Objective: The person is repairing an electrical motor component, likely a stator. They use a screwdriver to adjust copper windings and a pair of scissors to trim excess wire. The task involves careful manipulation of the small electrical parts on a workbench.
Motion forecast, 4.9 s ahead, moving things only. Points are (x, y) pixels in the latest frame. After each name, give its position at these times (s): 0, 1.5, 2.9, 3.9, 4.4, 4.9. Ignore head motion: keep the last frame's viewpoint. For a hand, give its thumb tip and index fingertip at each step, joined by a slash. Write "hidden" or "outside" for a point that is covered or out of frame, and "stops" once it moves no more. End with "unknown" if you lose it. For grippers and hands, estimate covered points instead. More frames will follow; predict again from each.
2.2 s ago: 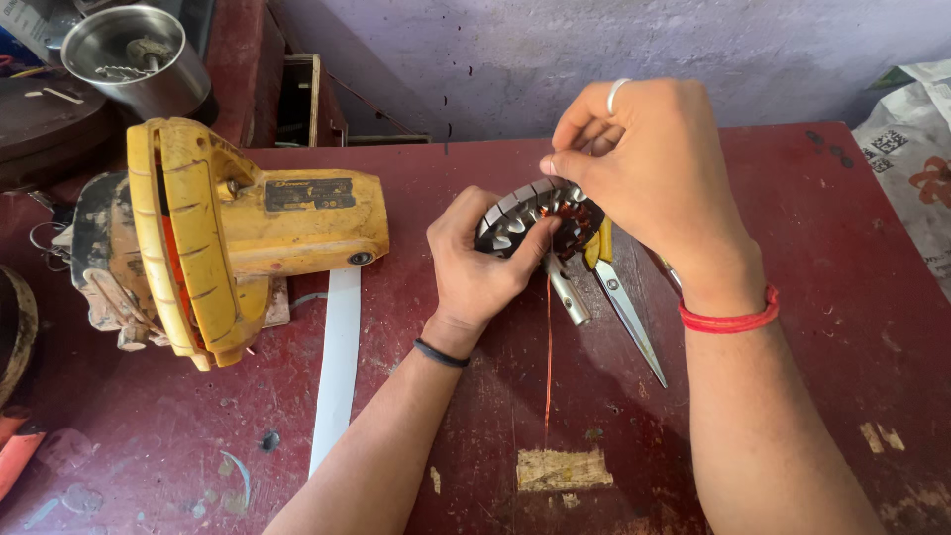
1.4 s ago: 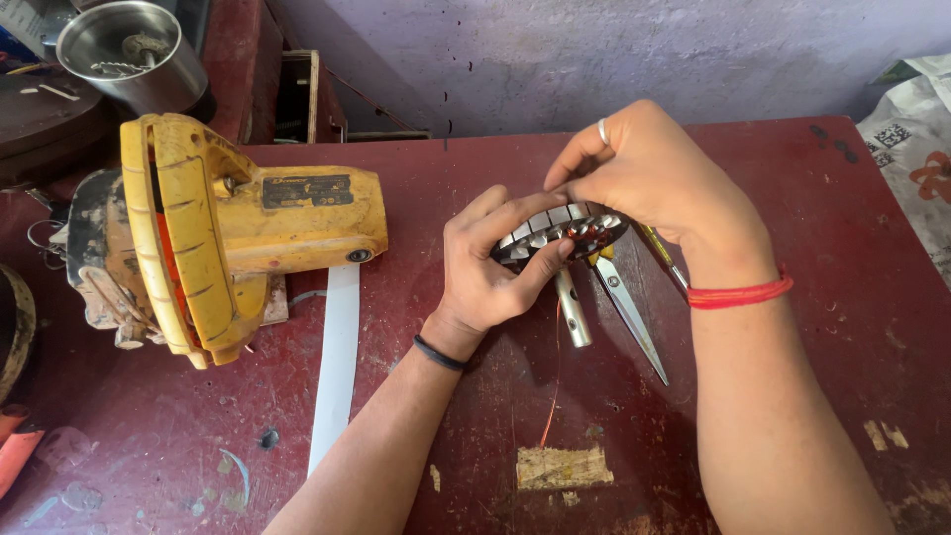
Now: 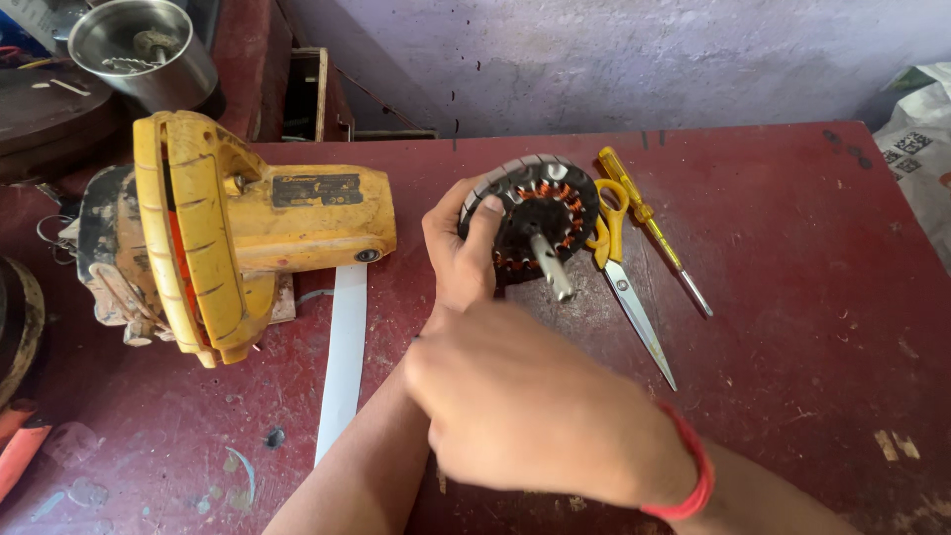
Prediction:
round motor stator with shaft: (530, 220) (548, 298) (543, 349) (606, 358) (580, 356) (576, 352)
left hand: (494, 200)/(508, 187) (514, 266)/(508, 262) (548, 393)/(525, 381) (547, 463)/(547, 475) (562, 402)/(562, 405) (548, 374)/(555, 398)
right hand: (456, 418)/(476, 405) (553, 285)/(556, 244) (581, 359)/(561, 346) (604, 407)/(605, 395) (603, 424)/(601, 405) (641, 396)/(648, 372)

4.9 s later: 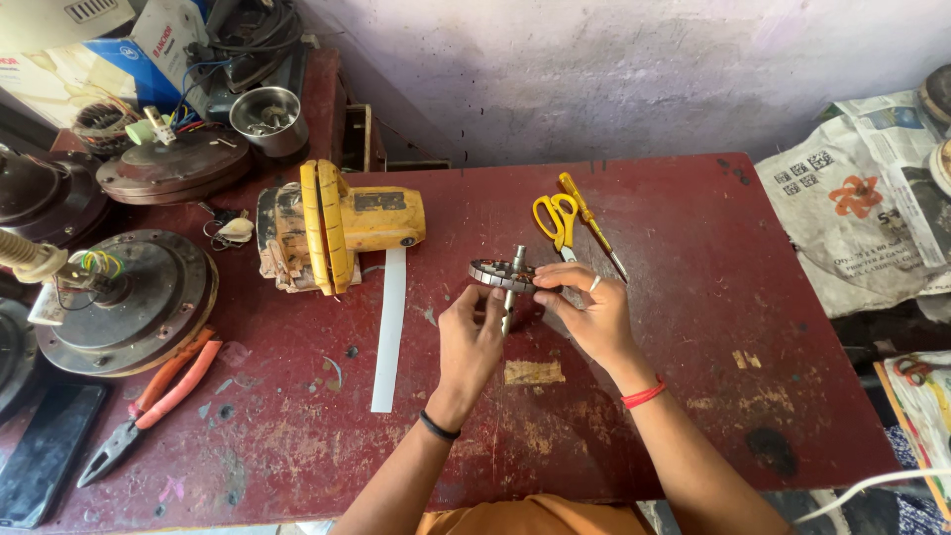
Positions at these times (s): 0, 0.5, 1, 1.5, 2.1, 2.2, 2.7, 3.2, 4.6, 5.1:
left hand: (497, 291)/(503, 307) (511, 303)/(511, 302) (512, 302)/(513, 302) (509, 304)/(511, 301) (520, 296)/(520, 303) (519, 295)/(520, 300) (517, 308)/(521, 307) (491, 316)/(508, 302) (492, 317)/(473, 305) (495, 313)/(502, 313)
right hand: (539, 298)/(540, 285) (537, 284)/(533, 275) (534, 274)/(529, 267) (535, 271)/(526, 267) (530, 272)/(522, 266) (531, 272)/(524, 266) (544, 275)/(530, 271) (546, 280)/(530, 272) (505, 295)/(505, 273) (511, 295)/(508, 272)

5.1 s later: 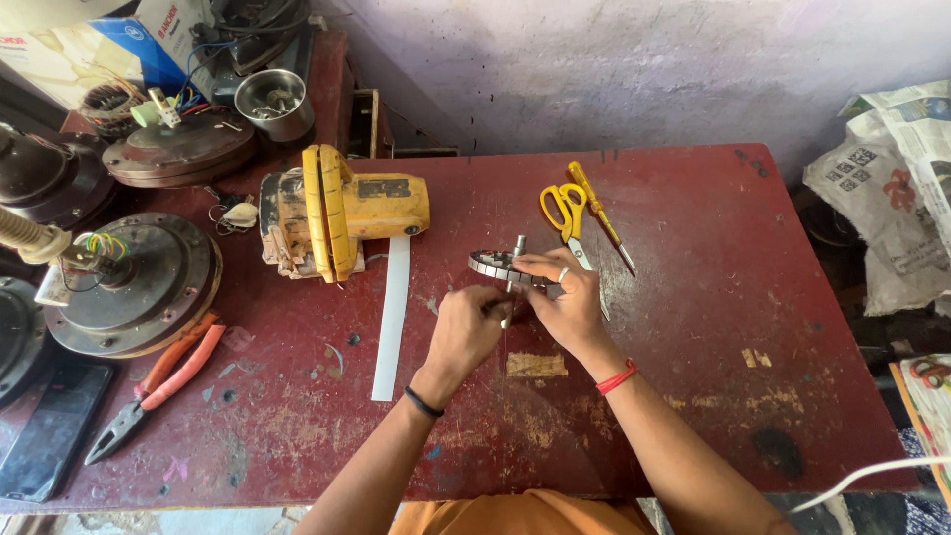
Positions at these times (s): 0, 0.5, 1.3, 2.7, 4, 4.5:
thin copper wire strand: (507, 349) (469, 393) (462, 418) hidden hidden hidden
left hand: (501, 303)/(507, 303) (509, 354)/(502, 346) (483, 332)/(499, 343) (504, 349)/(517, 356) (510, 286)/(512, 292) (513, 356)/(525, 368)
right hand: (517, 285)/(515, 262) (517, 284)/(517, 265) (515, 285)/(516, 263) (515, 287)/(517, 267) (524, 316)/(519, 302) (531, 308)/(530, 306)

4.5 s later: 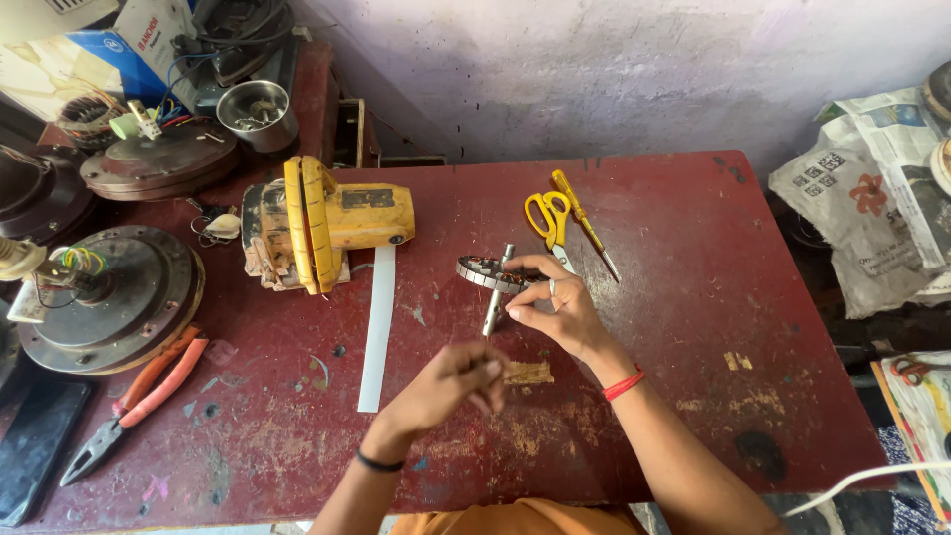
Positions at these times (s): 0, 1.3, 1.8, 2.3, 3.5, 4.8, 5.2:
left hand: (496, 364)/(508, 376) (491, 286)/(497, 298) (492, 288)/(497, 299) (487, 295)/(492, 298) (488, 294)/(490, 295) (489, 297)/(500, 302) (496, 293)/(501, 297)
right hand: (513, 316)/(512, 314) (515, 303)/(515, 279) (515, 301)/(508, 282) (510, 303)/(507, 278) stops

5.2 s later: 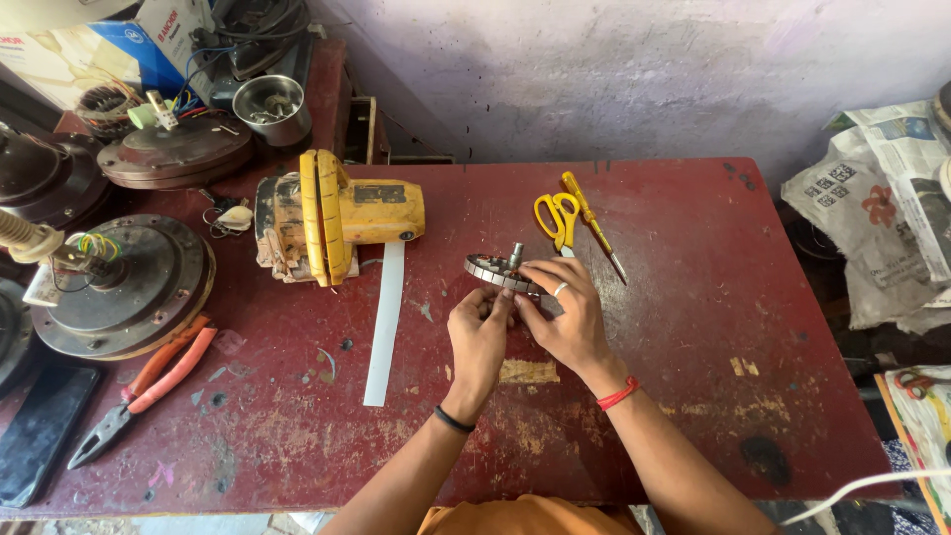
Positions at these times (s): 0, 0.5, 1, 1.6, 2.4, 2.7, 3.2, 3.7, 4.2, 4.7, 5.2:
round motor stator with shaft: (504, 275) (503, 275) (502, 275) (503, 276) (505, 278) (504, 277) (501, 276) (505, 229) (518, 234) (514, 223) (499, 223)
left hand: (508, 290)/(512, 294) (499, 288)/(507, 290) (497, 287)/(504, 290) (497, 289)/(503, 290) (484, 311)/(492, 305) (479, 321)/(490, 316) (481, 300)/(484, 260) (495, 213)/(487, 202) (508, 225)/(519, 203) (500, 209)/(498, 193) (479, 193)/(489, 181)
right hand: (522, 298)/(525, 270) (519, 302)/(520, 270) (519, 303)/(518, 269) (515, 293)/(516, 267) (509, 293)/(515, 267) (512, 291)/(516, 266) (500, 289)/(507, 264) (611, 257)/(564, 256) (515, 264)/(514, 258) (493, 317)/(491, 319) (475, 468)/(481, 438)

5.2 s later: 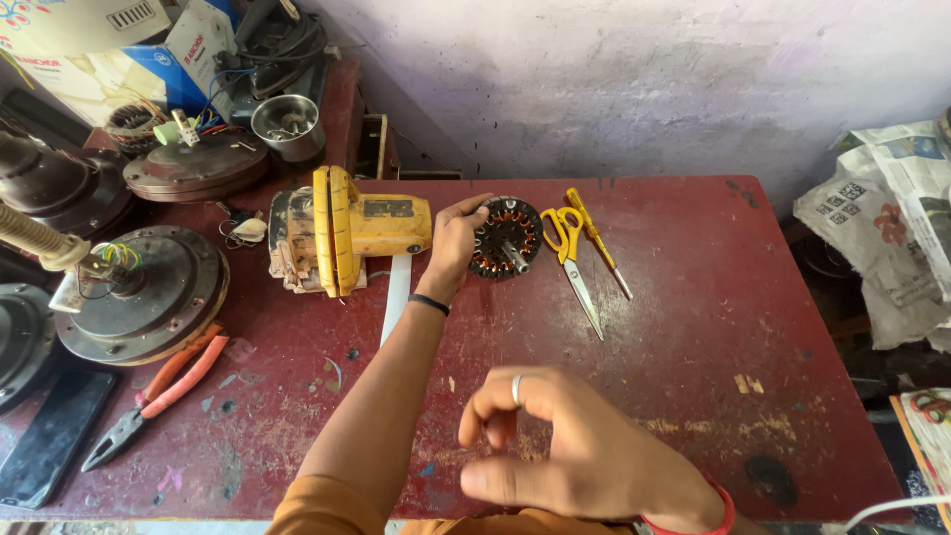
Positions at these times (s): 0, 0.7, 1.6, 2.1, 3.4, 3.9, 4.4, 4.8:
round motor stator with shaft: (504, 238) (513, 242) (520, 246) (520, 248) (516, 311) stops
left hand: (484, 208)/(495, 196) (499, 206)/(515, 210) (520, 224)/(527, 218) (516, 232)/(518, 229) (508, 279)/(509, 284) (495, 272)/(504, 284) (509, 283)/(509, 280) (514, 286)/(506, 283)
right hand: (474, 475)/(481, 447) (535, 226)/(541, 199) (525, 231)/(533, 214) (525, 237)/(529, 222) (524, 277)/(527, 280) (520, 283)/(526, 267) (525, 274)/(525, 271) (516, 239)/(519, 235)

